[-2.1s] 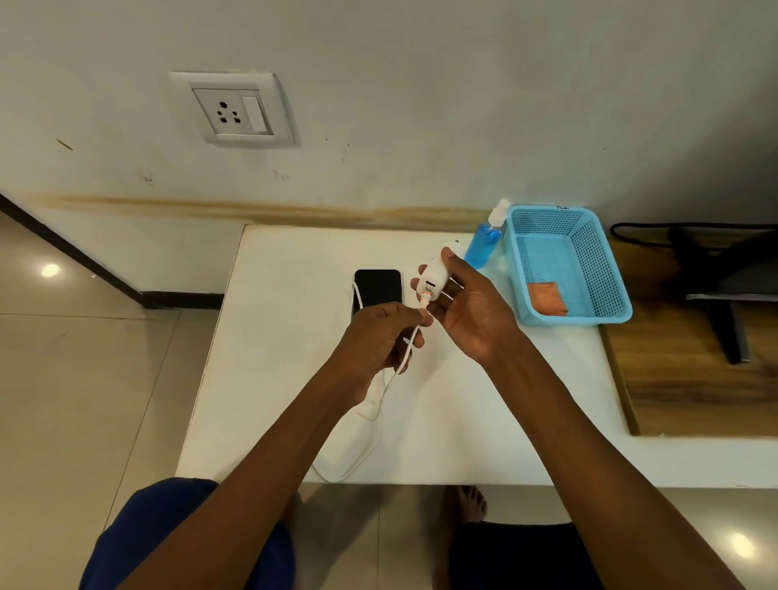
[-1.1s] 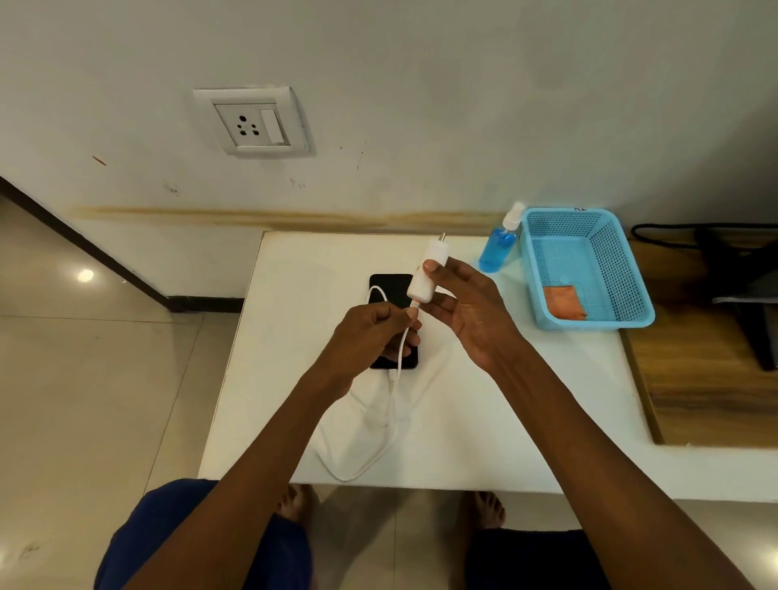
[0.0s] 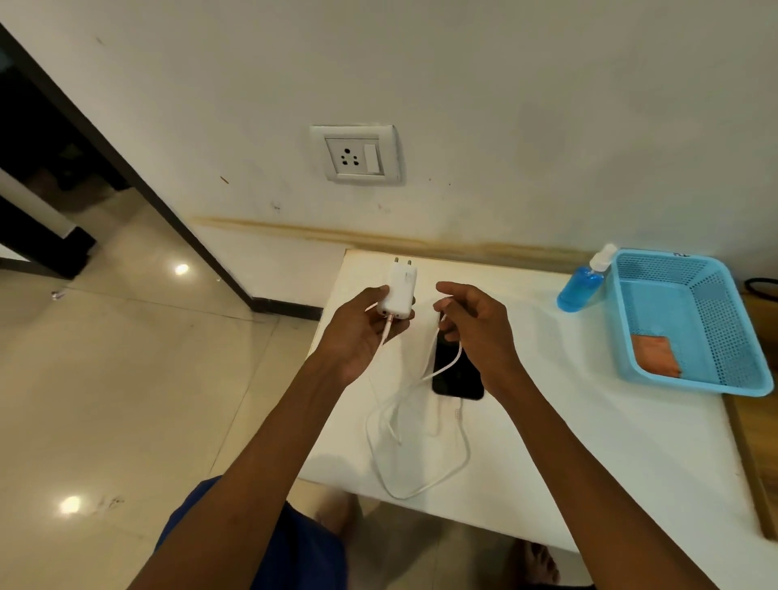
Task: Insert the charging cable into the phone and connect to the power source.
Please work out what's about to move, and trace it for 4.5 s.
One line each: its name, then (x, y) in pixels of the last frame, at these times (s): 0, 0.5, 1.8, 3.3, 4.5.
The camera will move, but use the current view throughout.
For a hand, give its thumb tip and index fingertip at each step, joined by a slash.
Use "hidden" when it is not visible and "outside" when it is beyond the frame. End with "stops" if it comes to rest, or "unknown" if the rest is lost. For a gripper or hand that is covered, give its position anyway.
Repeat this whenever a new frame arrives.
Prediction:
white power adapter: (399, 290) (358, 219) (345, 183) stops
white charging cable: (395, 414) (388, 374) (389, 326) (412, 322) (366, 269)
black smartphone: (457, 362) (457, 362) (457, 362) (461, 352) (440, 326)
left hand: (389, 291)/(399, 295) (353, 225)/(358, 233) (335, 181)/(338, 194) (428, 325)/(422, 324) (399, 346)/(394, 292)
right hand: (447, 303)/(438, 287) (425, 286)/(414, 278) (421, 286)/(409, 279) (484, 326)/(469, 307) (474, 350)/(479, 300)

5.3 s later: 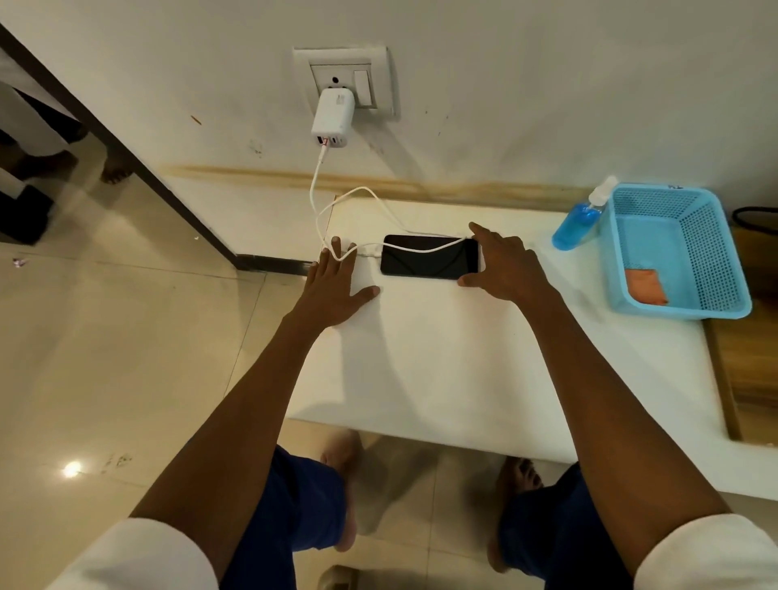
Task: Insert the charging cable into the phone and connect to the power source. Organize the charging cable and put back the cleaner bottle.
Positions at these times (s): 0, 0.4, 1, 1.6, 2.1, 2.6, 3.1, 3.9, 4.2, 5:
white charging cable: (362, 207) (362, 207) (362, 207) (362, 207) (362, 207) (362, 207) (362, 207) (362, 207) (370, 183) (380, 178)
left hand: (374, 288)/(349, 245) (354, 265)/(354, 239) (361, 247)/(362, 245) (358, 246)/(359, 235) (281, 197)/(290, 192) (279, 182)/(294, 176) (296, 162)/(311, 176) (342, 259)/(331, 233) (343, 261)/(340, 242) (343, 217)/(345, 221)
right hand: (459, 279)/(475, 224) (459, 275)/(475, 222) (468, 277)/(481, 231) (460, 252)/(471, 214) (378, 180)/(380, 200) (365, 90)/(391, 128) (378, 154)/(382, 185) (456, 264)/(477, 237) (450, 251)/(462, 228) (461, 223)/(479, 226)

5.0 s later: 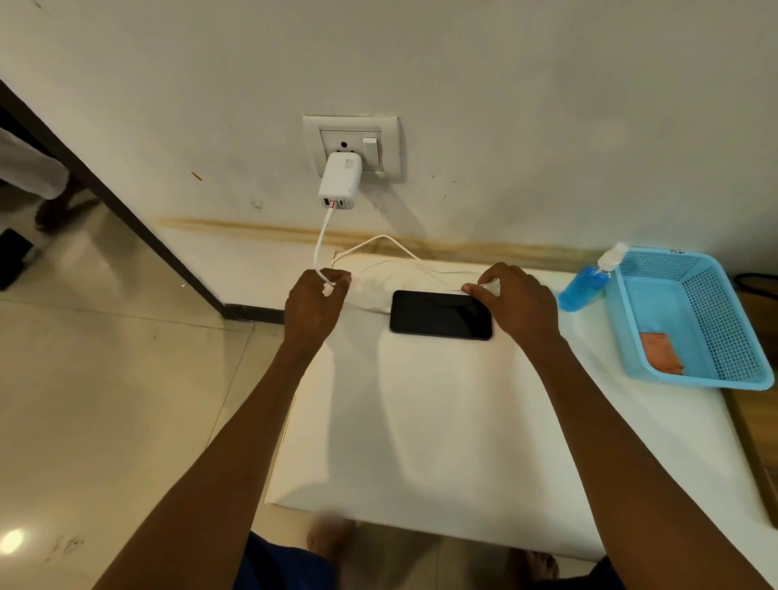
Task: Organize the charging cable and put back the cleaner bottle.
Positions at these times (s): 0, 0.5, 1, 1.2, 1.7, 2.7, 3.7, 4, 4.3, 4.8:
left hand: (346, 277)/(347, 280) (350, 264)/(338, 259) (356, 262)/(342, 256) (361, 271)/(343, 256) (342, 305)/(337, 291) (370, 320)/(369, 310) (379, 315)/(377, 308) (370, 316)/(370, 308) (370, 312)/(371, 308) (310, 270)/(321, 270)
right hand: (468, 284)/(485, 286) (470, 282)/(483, 277) (496, 276)/(489, 272) (496, 278)/(483, 276) (464, 338)/(479, 288) (468, 349)/(485, 298) (465, 349)/(471, 296) (486, 351)/(490, 299) (485, 349)/(490, 298) (461, 307)/(459, 292)

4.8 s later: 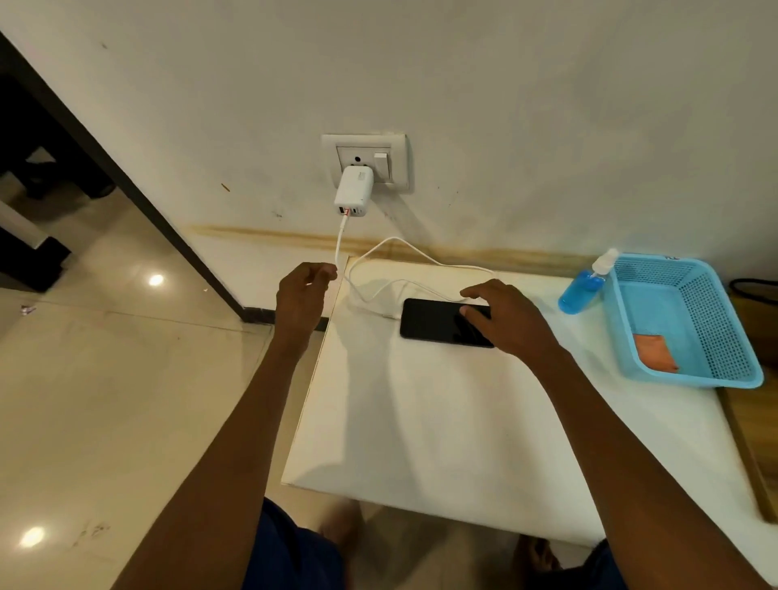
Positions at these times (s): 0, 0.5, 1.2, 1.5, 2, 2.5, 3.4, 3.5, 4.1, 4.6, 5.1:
left hand: (326, 272)/(336, 271) (331, 229)/(339, 237) (345, 212)/(350, 227) (346, 212)/(349, 230) (338, 209)/(351, 229) (333, 247)/(348, 257) (350, 309)/(347, 300) (362, 325)/(359, 305) (371, 314)/(372, 313) (373, 316)/(375, 314) (352, 287)/(353, 278)
right hand: (464, 307)/(463, 294) (445, 315)/(442, 308) (446, 317)/(443, 310) (446, 318)/(442, 311) (453, 314)/(451, 309) (462, 314)/(460, 309) (472, 334)/(492, 290) (479, 347)/(501, 295) (485, 350)/(495, 305) (485, 356)/(498, 309) (486, 286)/(486, 262)

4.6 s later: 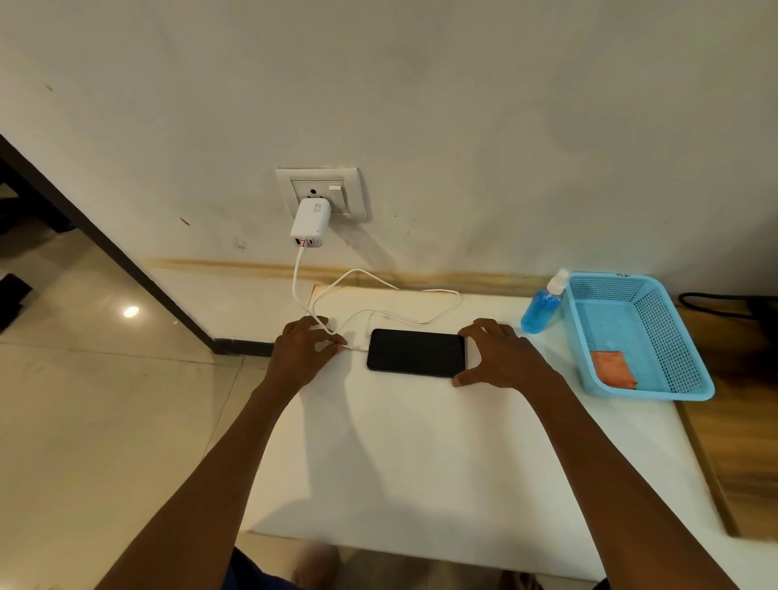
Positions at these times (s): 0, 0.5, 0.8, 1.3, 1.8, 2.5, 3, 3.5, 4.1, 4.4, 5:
white charging cable: (360, 271) (361, 273) (361, 272) (369, 274) (382, 292) (390, 282) (385, 304) stops
left hand: (338, 345)/(340, 343) (315, 317)/(317, 307) (317, 305)/(310, 284) (331, 288)/(329, 284) (345, 304)/(351, 294) (359, 284)/(365, 288) (353, 299)/(355, 298) (355, 306)/(359, 300) (339, 330)/(330, 303) (330, 357)/(309, 337) (344, 376)/(312, 349)
right hand: (450, 381)/(463, 332) (449, 309)/(448, 286) (448, 313)/(444, 309) (446, 321)/(448, 319) (467, 325)/(471, 324) (463, 313)/(477, 314) (454, 312)/(463, 312) (454, 322)/(453, 312) (458, 327)/(456, 314) (458, 374)/(475, 356) (456, 382)/(464, 333)

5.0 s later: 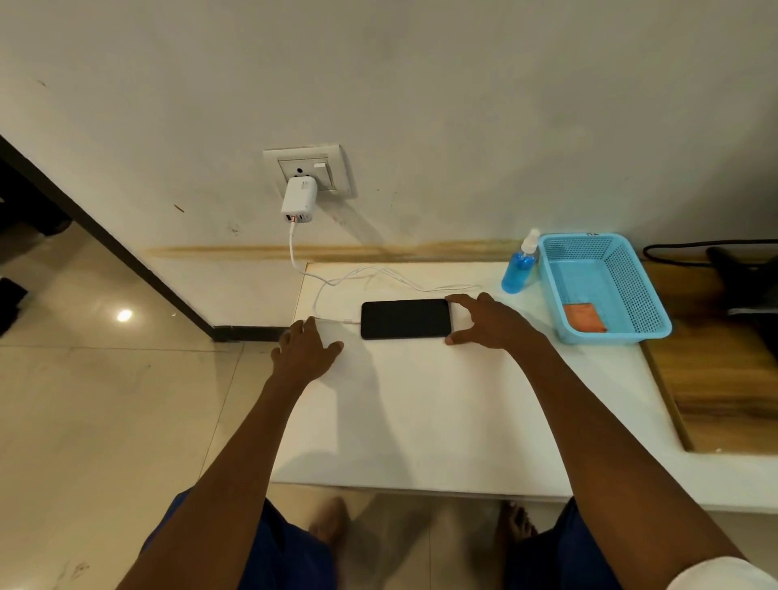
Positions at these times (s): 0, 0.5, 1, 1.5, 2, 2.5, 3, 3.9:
white charging cable: (379, 273) (379, 273) (379, 273) (376, 270) (364, 263) stops
blue spray bottle: (519, 266) (519, 266) (519, 266) (519, 266) (519, 266) (519, 266) (519, 266) (622, 218)
left hand: (340, 342)/(308, 321) (337, 342)/(307, 320) (335, 339)/(302, 318) (336, 332)/(305, 314) (334, 330)/(305, 314) (361, 319)/(337, 302) (479, 309)/(467, 290) (576, 342)/(566, 308)
right hand: (443, 340)/(449, 297) (442, 338)/(448, 299) (442, 335)/(452, 301) (470, 288)/(476, 273) (450, 287)/(450, 269) (468, 284)/(469, 280) (556, 263)/(572, 248) (629, 212)/(640, 206)

